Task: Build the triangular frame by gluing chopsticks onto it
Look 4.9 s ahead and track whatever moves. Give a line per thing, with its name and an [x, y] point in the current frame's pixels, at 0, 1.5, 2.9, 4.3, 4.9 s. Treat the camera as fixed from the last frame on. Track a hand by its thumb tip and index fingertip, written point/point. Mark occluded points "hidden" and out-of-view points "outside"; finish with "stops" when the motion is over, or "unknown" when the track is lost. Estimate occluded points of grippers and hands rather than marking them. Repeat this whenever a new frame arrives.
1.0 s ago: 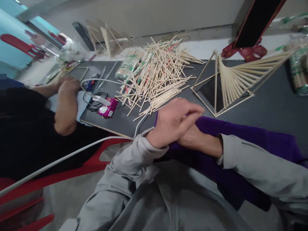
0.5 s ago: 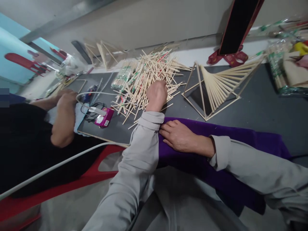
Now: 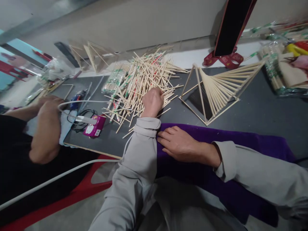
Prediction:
wooden chopstick with dried glue: hidden [168, 100] [171, 101] [175, 103] [176, 109]
left hand: [160, 95]/[161, 95] [170, 89]/[169, 90] [169, 85]/[167, 89] [183, 102]/[178, 109] [181, 107]/[178, 112]
right hand: [162, 150]/[158, 142] [169, 122]/[170, 122] [170, 120]/[170, 120] [182, 122]/[183, 131] [180, 123]/[186, 133]

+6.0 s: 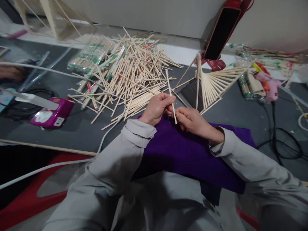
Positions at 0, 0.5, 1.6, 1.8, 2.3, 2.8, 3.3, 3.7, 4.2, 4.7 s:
left hand: [178, 97]/[172, 102] [180, 98]/[175, 104] [182, 98]/[175, 104] [183, 101]/[176, 105] [183, 99]/[176, 104] [182, 97]/[174, 103] [182, 98]/[173, 102] [182, 98]/[174, 104] [178, 96]/[173, 102] [179, 95]/[173, 102]
right hand: [174, 113]/[178, 121] [179, 116]/[184, 122] [178, 112]/[175, 118] [176, 114]/[176, 121] [178, 116]/[175, 116] [177, 114]/[176, 117] [175, 115]/[174, 122] [177, 114]/[180, 123] [178, 116]/[174, 116] [177, 114]/[177, 121]

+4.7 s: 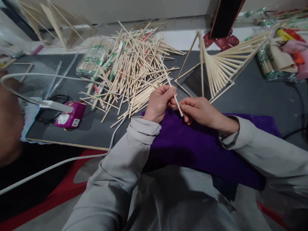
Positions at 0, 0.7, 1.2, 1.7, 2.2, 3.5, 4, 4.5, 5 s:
wooden chopstick with dried glue: [172, 89] [165, 84] [165, 78] [167, 73] [171, 73] [167, 82] [169, 82] [170, 81] [179, 70]
left hand: [180, 86]/[175, 94] [171, 78]/[169, 87] [176, 81]/[170, 89] [180, 84]/[174, 88] [187, 88]/[178, 92] [182, 87]/[176, 92] [183, 88]/[178, 97] [183, 90]/[178, 97] [190, 98]/[187, 81]
right hand: [179, 107]/[181, 114] [181, 108]/[179, 111] [183, 111]/[180, 113] [184, 112]/[181, 111] [183, 110]/[182, 111] [179, 106]/[179, 108] [179, 108]/[179, 112] [187, 102]/[187, 104] [187, 93]/[182, 98]

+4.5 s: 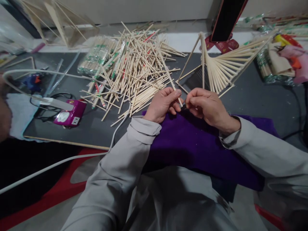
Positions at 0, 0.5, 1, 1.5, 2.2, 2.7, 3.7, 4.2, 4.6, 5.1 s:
wooden chopstick with dried glue: [171, 81] [181, 71] [199, 61] [187, 61] [192, 69] [185, 83] [189, 88] [191, 90] [181, 85] [191, 93]
left hand: [184, 90]/[180, 97] [191, 98]/[188, 82] [194, 102]/[186, 96] [194, 107]/[185, 105] [196, 111]/[187, 110] [198, 111]/[190, 113] [198, 115]/[191, 117] [199, 116]/[191, 118] [196, 112]/[188, 114] [193, 117]/[187, 120]
right hand: [188, 102]/[188, 104] [188, 94]/[183, 98] [190, 95]/[189, 99] [189, 96]/[186, 101] [192, 91]/[188, 95] [189, 100]/[188, 108] [192, 101]/[189, 106] [191, 100]/[191, 104] [199, 91]/[198, 96] [189, 98]/[182, 96]

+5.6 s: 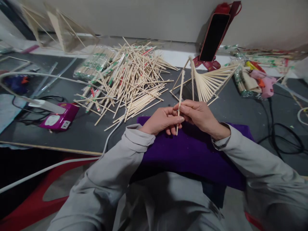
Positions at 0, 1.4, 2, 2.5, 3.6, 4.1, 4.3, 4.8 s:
wooden chopstick with dried glue: [180, 103] [179, 114] [179, 114] [178, 116] [177, 122] [177, 121] [178, 116] [166, 111]
left hand: [186, 120]/[181, 121] [186, 122]/[182, 127] [186, 120]/[182, 124] [184, 120]/[180, 125] [185, 124]/[184, 130] [184, 123]/[183, 129] [184, 119]/[183, 125] [173, 113]/[173, 118]
right hand: [180, 107]/[176, 113] [179, 109]/[181, 115] [182, 108]/[181, 114] [179, 112]/[179, 116] [184, 114]/[182, 118] [182, 114]/[182, 116] [184, 111]/[184, 116] [183, 111]/[179, 115]

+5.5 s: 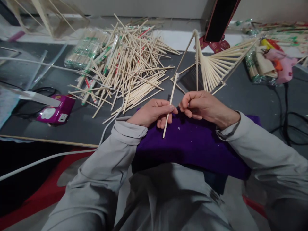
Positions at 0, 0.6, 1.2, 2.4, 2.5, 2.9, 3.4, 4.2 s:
wooden chopstick with dried glue: [170, 107] [170, 105] [174, 115] [166, 132] stops
left hand: [177, 108]/[177, 113] [177, 108]/[177, 114] [181, 121]/[178, 127] [179, 115]/[176, 122] [180, 115]/[175, 123] [179, 116]/[174, 126] [182, 117]/[178, 124] [182, 113]/[180, 121]
right hand: [187, 109]/[185, 108] [182, 128]/[181, 131] [193, 82]/[186, 88] [177, 109]/[170, 104] [177, 108]/[171, 105] [177, 112]/[175, 111] [178, 111]/[176, 112] [178, 109]/[175, 112]

